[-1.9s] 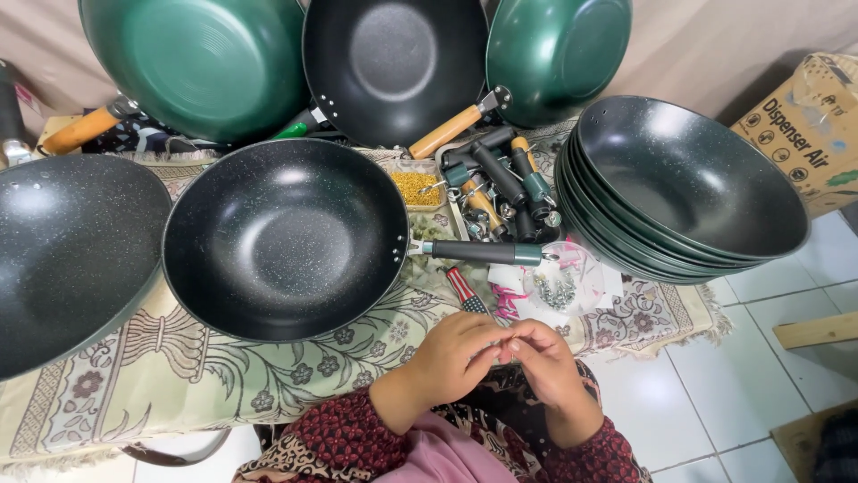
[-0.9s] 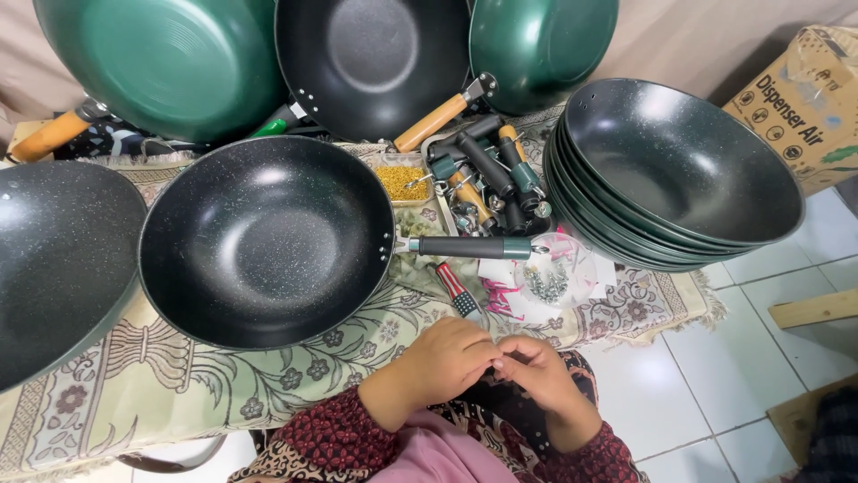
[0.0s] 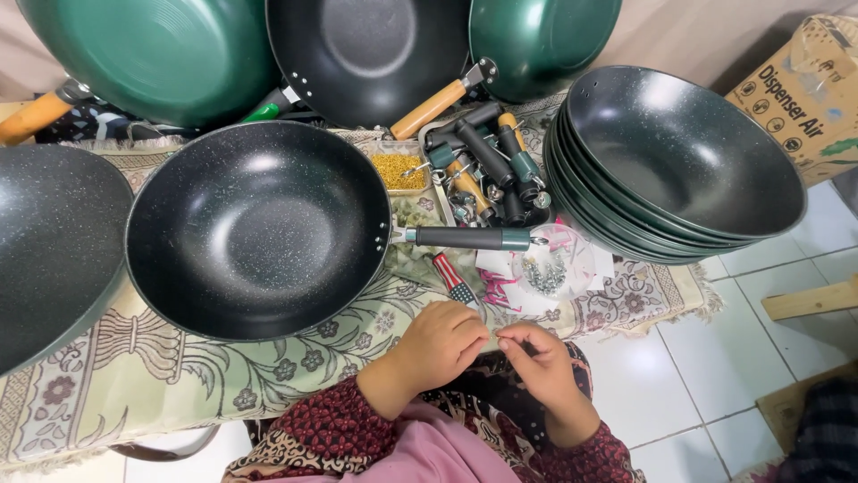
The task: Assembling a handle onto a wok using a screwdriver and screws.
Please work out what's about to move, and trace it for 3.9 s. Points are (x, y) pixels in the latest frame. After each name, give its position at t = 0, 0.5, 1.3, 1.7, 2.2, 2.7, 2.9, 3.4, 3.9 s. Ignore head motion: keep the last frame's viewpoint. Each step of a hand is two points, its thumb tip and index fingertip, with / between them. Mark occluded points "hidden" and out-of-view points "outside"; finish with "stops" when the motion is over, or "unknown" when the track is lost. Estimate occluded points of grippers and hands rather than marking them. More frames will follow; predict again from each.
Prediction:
small gold safety pin: (492, 338) (498, 336) (519, 323) (504, 326) hidden hidden hidden hidden (512, 311)
left hand: (486, 335)/(483, 340) (489, 333)/(484, 341) (479, 327)/(483, 323) (491, 297)/(496, 292) (496, 274)/(506, 264) (494, 273)/(499, 272) (495, 278)/(503, 273) (497, 291)/(505, 272) (505, 301)/(510, 285)
right hand: (503, 342)/(497, 336) (507, 344)/(504, 339) (520, 329)/(521, 324) (503, 332)/(506, 327) (507, 310)/(508, 308) (505, 305)/(506, 305) (505, 307)/(507, 306) (507, 309)/(508, 311) (513, 313)/(515, 312)

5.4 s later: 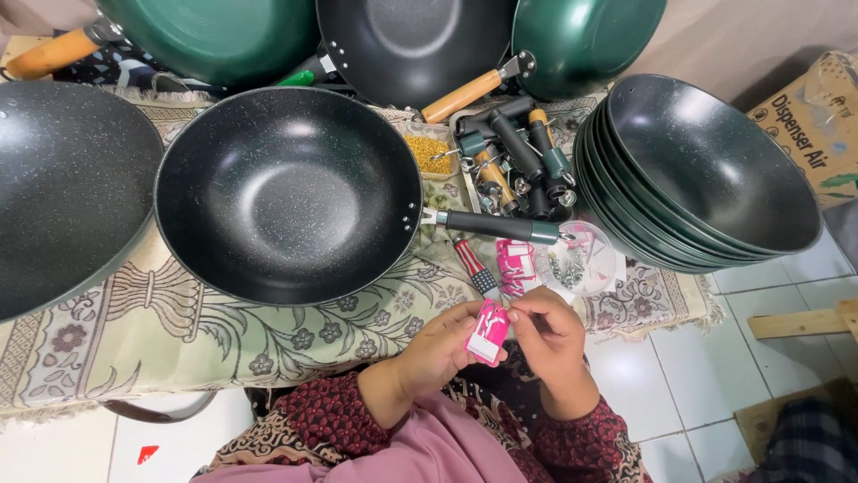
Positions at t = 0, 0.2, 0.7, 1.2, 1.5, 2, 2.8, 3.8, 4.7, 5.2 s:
pink and white label tag: (488, 331) (488, 331) (487, 329) (487, 328) (487, 334) (485, 344) (505, 324) (539, 305) (552, 340) (555, 312)
small gold safety pin: (508, 307) (506, 305) (504, 306) (501, 307) (499, 312) (500, 323) hidden hidden hidden hidden
left hand: (477, 319)/(498, 310) (475, 320)/(500, 306) (473, 317)/(499, 304) (472, 307)/(499, 303) (492, 318)/(496, 309) (492, 324)/(496, 314) (496, 317)/(503, 321) (537, 281)/(538, 277) (568, 298)/(570, 311) (578, 284)/(584, 268)
right hand: (514, 313)/(513, 308) (511, 309)/(512, 303) (508, 308)/(508, 302) (499, 310)/(501, 299) (498, 315)/(499, 302) (501, 333)/(499, 314) (524, 335)/(513, 331) (542, 316)/(549, 303) (557, 306)/(556, 301) (578, 298)/(576, 300)

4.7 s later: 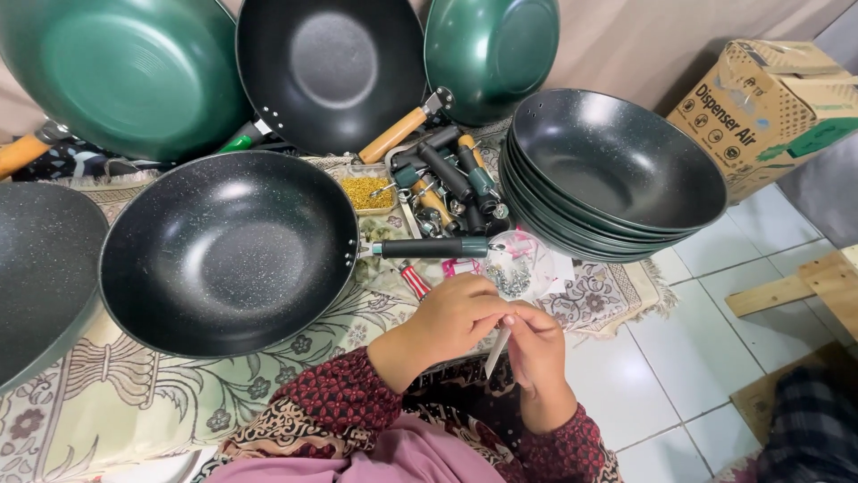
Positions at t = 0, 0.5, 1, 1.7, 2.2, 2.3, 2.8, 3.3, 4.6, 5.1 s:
pink and white label tag: (497, 349) (508, 322) (500, 307) (485, 311) (484, 312) (484, 313) (483, 314) (481, 313) (488, 310) (491, 311)
left hand: (501, 306)/(504, 317) (516, 291)/(518, 275) (482, 262)/(491, 245) (482, 283)/(493, 272) (486, 286)/(493, 274) (488, 278)/(493, 270) (495, 276)/(496, 278) (491, 275)/(496, 274) (495, 287)/(500, 284) (501, 289)/(501, 286)
right hand: (502, 316)/(500, 311) (525, 305)/(524, 307) (515, 279)/(515, 281) (501, 279)/(500, 286) (500, 282)/(496, 288) (500, 282)/(494, 288) (497, 283)/(492, 288) (503, 296)/(500, 296) (501, 289)/(502, 288) (505, 293)/(506, 288)

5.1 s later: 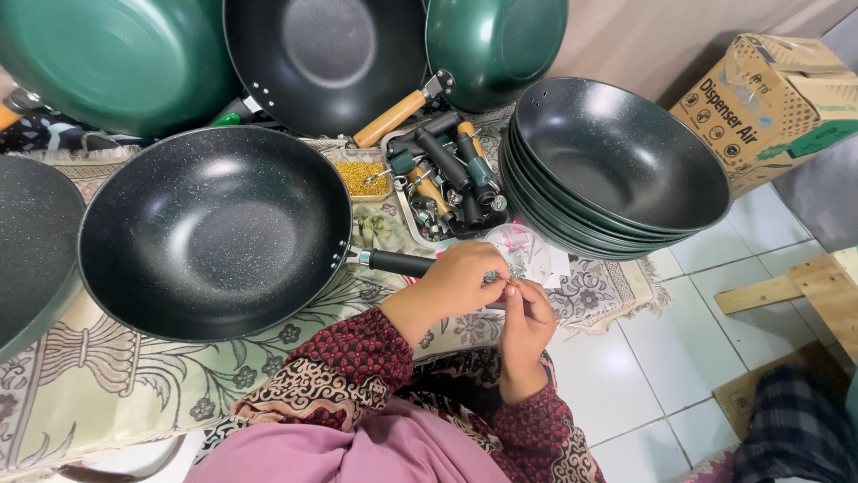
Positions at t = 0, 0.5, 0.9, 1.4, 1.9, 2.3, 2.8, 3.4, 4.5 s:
right hand: (507, 287)/(508, 282) (508, 282)/(504, 287) (504, 284)/(502, 286) (506, 287)/(506, 283) (508, 282)/(510, 281) (508, 280)/(508, 283) (502, 278)/(501, 281) (499, 280)/(498, 282) (496, 284)/(492, 287)

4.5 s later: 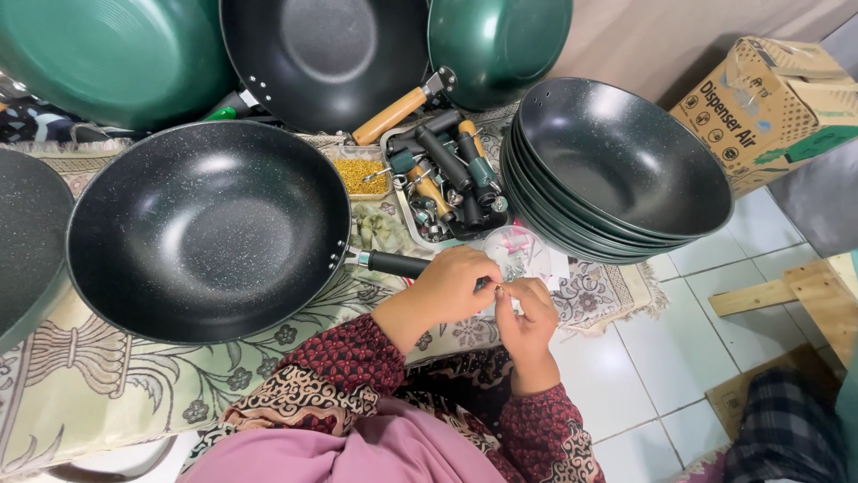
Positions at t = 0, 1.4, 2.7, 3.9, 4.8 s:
dark speckled wok with black and green handle: (209, 232) (210, 232) (209, 246) (218, 251) (222, 259)
pink and white label tag: hidden hidden (503, 244) hidden (327, 144)
left hand: (493, 283)/(496, 285) (495, 291)/(497, 288) (430, 304)/(443, 262) (214, 368)/(200, 352) (242, 381)/(257, 355)
right hand: (501, 287)/(496, 290) (499, 297)/(496, 298) (506, 229)/(504, 220) (483, 234)/(474, 201) (445, 141)/(431, 125)

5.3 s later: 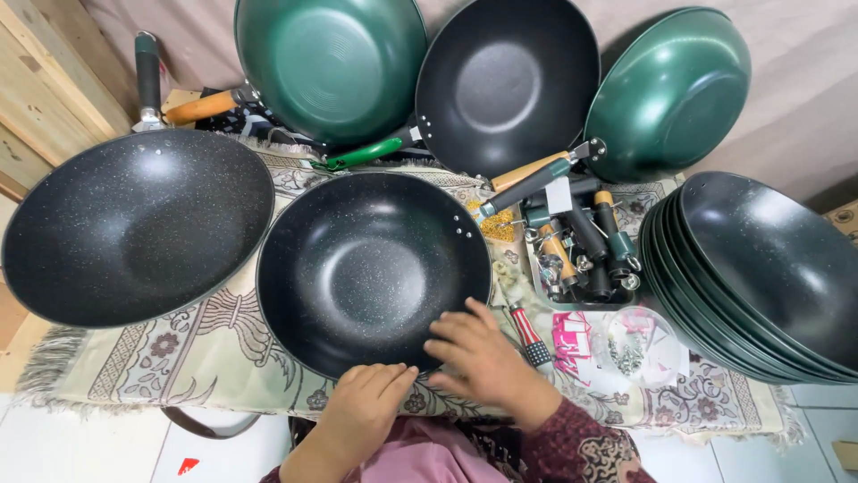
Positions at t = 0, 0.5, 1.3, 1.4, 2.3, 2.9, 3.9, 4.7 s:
dark speckled wok with black and green handle: (374, 276) (387, 302) (418, 337) (418, 338) (418, 339) (381, 304) (380, 289) (379, 287)
stars-and-stripes screwdriver: (528, 335) (528, 335) hidden hidden hidden hidden (530, 328) (568, 273)
left hand: (402, 390)/(413, 371) (331, 355)/(323, 325) (323, 365)/(314, 324) (319, 360)/(299, 315) (307, 363)/(298, 311) (294, 380)/(270, 335) (305, 373)/(279, 332) (304, 368)/(274, 337)
right hand: (426, 382)/(428, 347) (457, 399)/(464, 373) (535, 355)/(524, 356) (536, 355)/(524, 357) (529, 361)/(533, 332) (497, 283)/(494, 261) (531, 357)/(530, 336) (563, 308)/(565, 283)

